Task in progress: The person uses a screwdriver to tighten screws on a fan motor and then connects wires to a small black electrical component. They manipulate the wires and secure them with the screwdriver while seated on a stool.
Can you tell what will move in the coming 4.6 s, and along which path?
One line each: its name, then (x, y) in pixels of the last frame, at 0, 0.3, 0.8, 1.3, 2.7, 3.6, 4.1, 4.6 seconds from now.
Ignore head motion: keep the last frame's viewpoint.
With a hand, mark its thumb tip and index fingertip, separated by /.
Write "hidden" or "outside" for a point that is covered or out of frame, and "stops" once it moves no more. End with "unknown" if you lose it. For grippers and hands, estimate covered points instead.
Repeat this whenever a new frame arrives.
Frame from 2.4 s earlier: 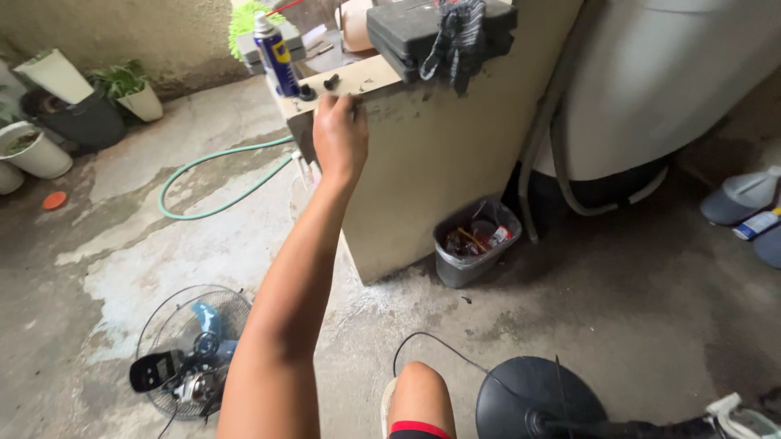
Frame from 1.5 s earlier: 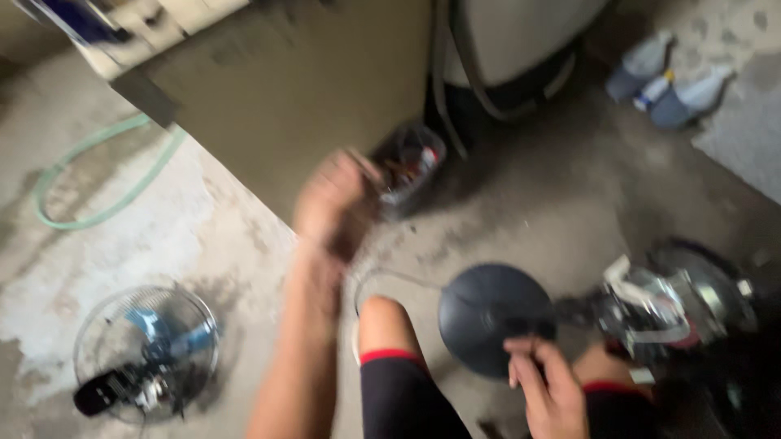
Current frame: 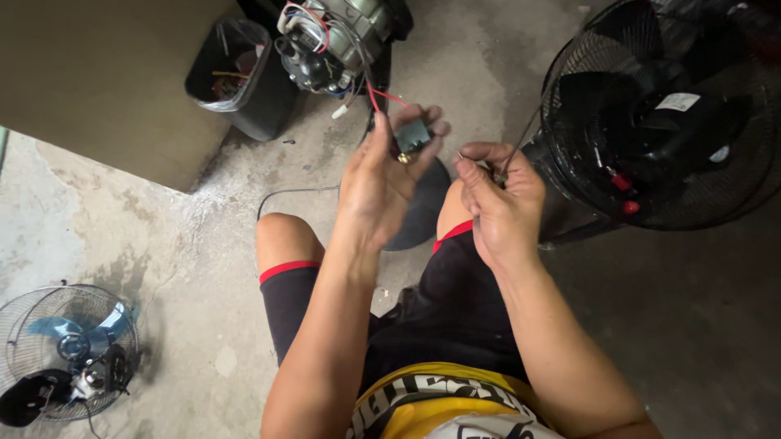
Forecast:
long screwdriver with green handle: (512, 156) (490, 136) (441, 112) (439, 116) (411, 109) (454, 63) (420, 50) hidden
black capacitor with red wires: (412, 135) (404, 143) (388, 140) (400, 142) (379, 142) (336, 128) (328, 114) (341, 123)
left hand: (387, 119)/(414, 114) (372, 135)/(410, 114) (388, 157)/(378, 126) (396, 159)/(386, 135) (376, 166)/(362, 142) (319, 133)/(319, 121) (322, 127)/(310, 112) (335, 132)/(323, 116)
right hand: (460, 164)/(467, 153) (434, 168)/(443, 155) (421, 151)/(419, 147) (409, 150)/(420, 147) (381, 160)/(382, 120) (402, 99)/(423, 93) (372, 94)/(379, 80) (409, 190)/(412, 190)

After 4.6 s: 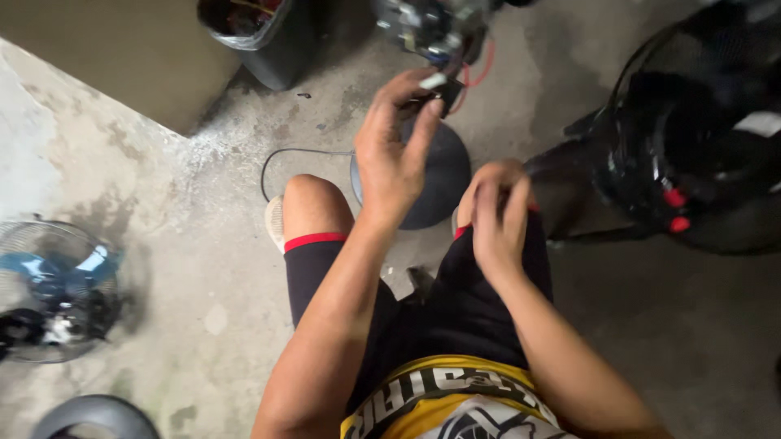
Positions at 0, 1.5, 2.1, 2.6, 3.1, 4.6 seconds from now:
long screwdriver with green handle: hidden (473, 119) (501, 110) (503, 114) (468, 142) (417, 134)
black capacitor with red wires: (447, 94) (436, 121) (433, 105) (434, 111) (421, 135) (335, 170)
left hand: (436, 104)/(426, 82) (421, 139)/(409, 118) (417, 117)/(407, 100) (410, 127)/(403, 105) (356, 137)/(369, 133) (313, 175)/(293, 156)
right hand: (489, 178)/(488, 177) (450, 135)/(457, 114) (466, 126)/(460, 112) (461, 132)/(465, 104) (446, 147)/(441, 130) (380, 164)/(362, 142)

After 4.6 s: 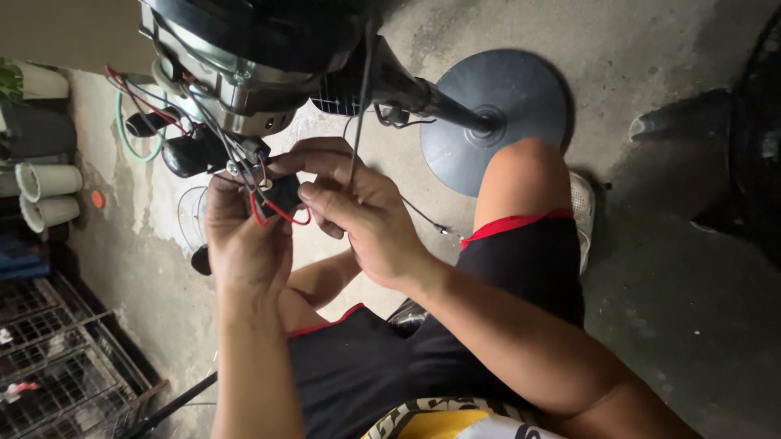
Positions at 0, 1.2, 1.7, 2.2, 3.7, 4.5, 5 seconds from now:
long screwdriver with green handle: (358, 140) (447, 280) (440, 310) (432, 307) (465, 124) (472, 137) (468, 129)
black capacitor with red wires: (279, 195) (376, 123) (370, 120) (379, 116) (388, 89) (385, 92) (396, 75)
left hand: (275, 193)/(249, 178) (352, 159)/(370, 128) (348, 164)/(365, 132) (358, 157)/(368, 128) (355, 102)/(356, 70) (366, 111)/(364, 78) (360, 94)/(359, 57)
right hand: (308, 192)/(281, 171) (483, 329)/(476, 315) (484, 368)/(478, 358) (486, 369)/(474, 356) (480, 176)/(476, 159) (480, 178)/(476, 161) (481, 173)/(479, 154)

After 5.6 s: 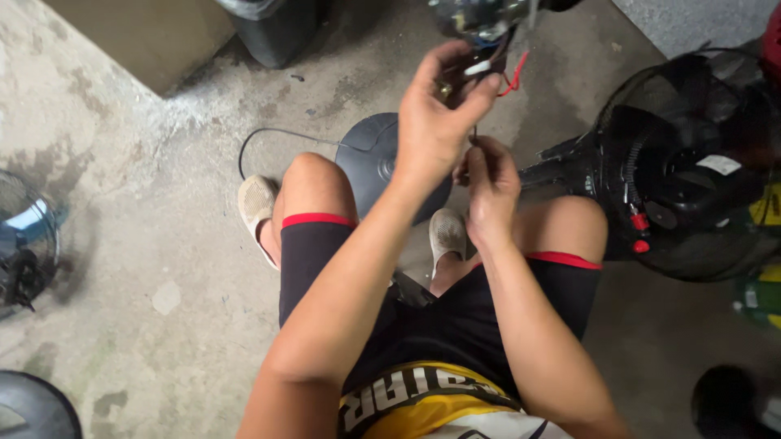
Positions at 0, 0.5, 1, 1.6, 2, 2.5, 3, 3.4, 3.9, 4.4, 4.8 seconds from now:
long screwdriver with green handle: (475, 137) (486, 102) (472, 113) (458, 125) (449, 132) (440, 127) (440, 125) (454, 117) (468, 135) (494, 160) (575, 139)
black capacitor with red wires: (491, 66) (494, 74) (500, 78) (497, 79) (471, 78) (477, 73) (465, 76) (466, 78) (500, 81) (480, 84) (501, 82)
left hand: (491, 82)/(470, 47) (490, 104)/(478, 58) (496, 107)/(489, 60) (490, 99)/(470, 56) (472, 97)/(448, 58) (484, 93)/(453, 52) (470, 94)/(449, 53) (458, 79)/(454, 47) (501, 98)/(482, 58) (479, 104)/(458, 75) (491, 101)/(481, 90)
right hand: (474, 151)/(472, 140) (479, 124)/(470, 103) (477, 121)/(463, 106) (458, 121)/(460, 112) (440, 136)/(449, 122) (434, 137)/(439, 127) (437, 139)/(442, 128) (453, 137)/(460, 125) (461, 139)/(469, 128) (476, 155)/(488, 143) (519, 106)/(527, 75)

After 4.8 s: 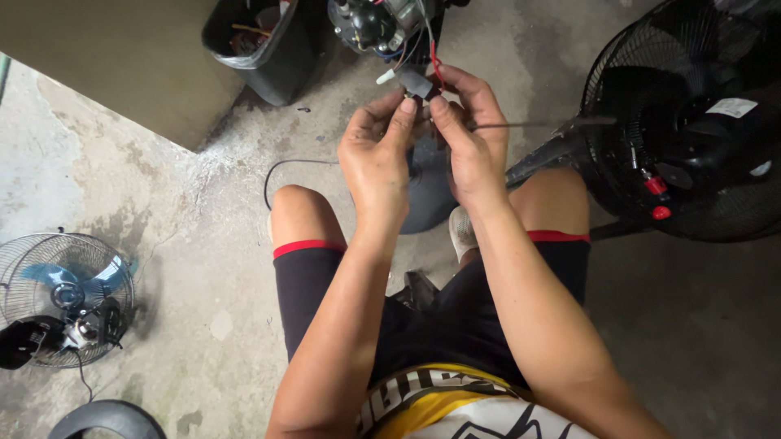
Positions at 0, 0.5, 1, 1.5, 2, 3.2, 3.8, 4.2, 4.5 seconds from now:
long screwdriver with green handle: (503, 124) (492, 106) (474, 101) (485, 102) (483, 82) (436, 170) (444, 164) (449, 158) (436, 167)
black capacitor with red wires: (416, 83) (410, 82) (397, 86) (405, 81) (402, 74) (360, 57) (365, 73) (366, 60) (363, 61)
left hand: (408, 104)/(404, 94) (407, 98)/(394, 82) (391, 102)/(392, 81) (392, 108)/(396, 93) (389, 93)/(377, 77) (377, 78)/(358, 55) (382, 88)/(356, 67) (385, 86)/(368, 62) (384, 87)/(367, 62)
right hand: (436, 103)/(442, 71) (431, 85)/(432, 70) (412, 88)/(406, 72) (425, 76)/(422, 66) (418, 64)/(416, 56) (424, 183)/(422, 174) (429, 180)/(428, 174) (431, 182)/(429, 176) (435, 166)/(441, 155)

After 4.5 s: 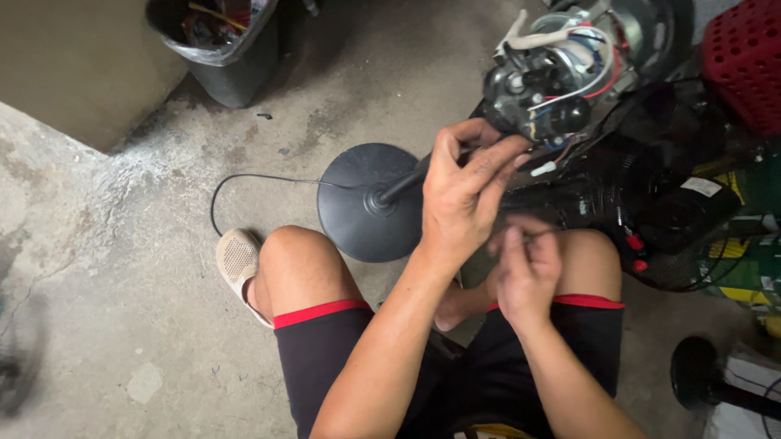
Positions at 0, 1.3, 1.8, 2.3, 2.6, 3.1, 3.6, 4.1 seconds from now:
long screwdriver with green handle: (508, 229) hidden hidden (571, 136) (563, 133) (538, 165) hidden hidden
black capacitor with red wires: (506, 132) hidden hidden (522, 110) (525, 111) (517, 106) (577, 98) (561, 89)
black pedestal fan with exposed motor: (571, 76) hidden (556, 85) stops
left hand: (521, 161)/(521, 138) (526, 91)/(519, 82) (520, 119)/(516, 117) (506, 130)/(500, 127) (509, 130)/(510, 125) (510, 135)/(502, 124) (557, 128)/(555, 112) (558, 127)/(554, 100)

